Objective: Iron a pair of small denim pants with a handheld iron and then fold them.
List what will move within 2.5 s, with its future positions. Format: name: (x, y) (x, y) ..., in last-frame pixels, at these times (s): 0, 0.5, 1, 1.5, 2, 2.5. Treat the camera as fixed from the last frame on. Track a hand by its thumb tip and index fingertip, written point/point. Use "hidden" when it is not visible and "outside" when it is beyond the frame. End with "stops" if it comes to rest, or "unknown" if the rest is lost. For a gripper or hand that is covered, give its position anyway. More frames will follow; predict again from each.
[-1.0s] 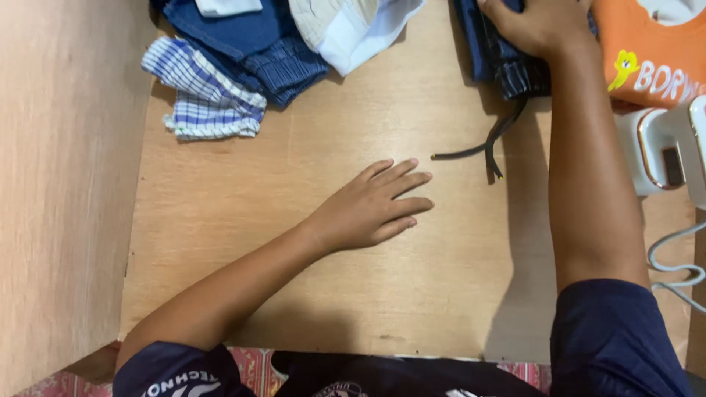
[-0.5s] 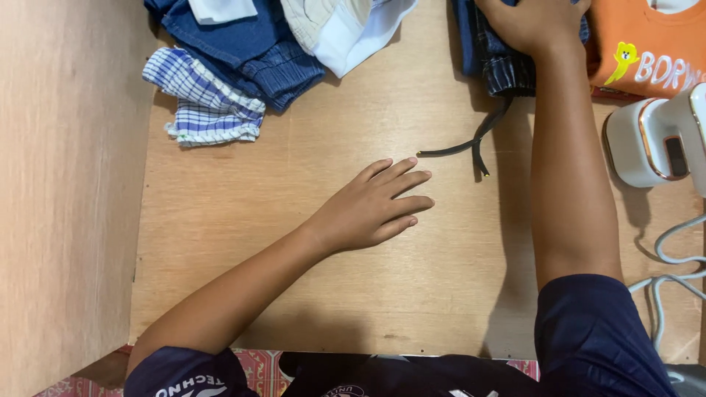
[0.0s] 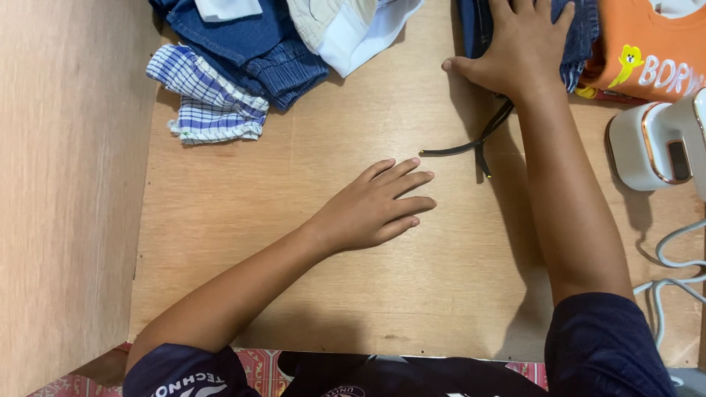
left hand: (416, 225)/(429, 207) (416, 224)/(429, 207) (417, 226)/(429, 207) (415, 226)/(428, 208) (416, 226)/(428, 206) (331, 56)/(331, 21)

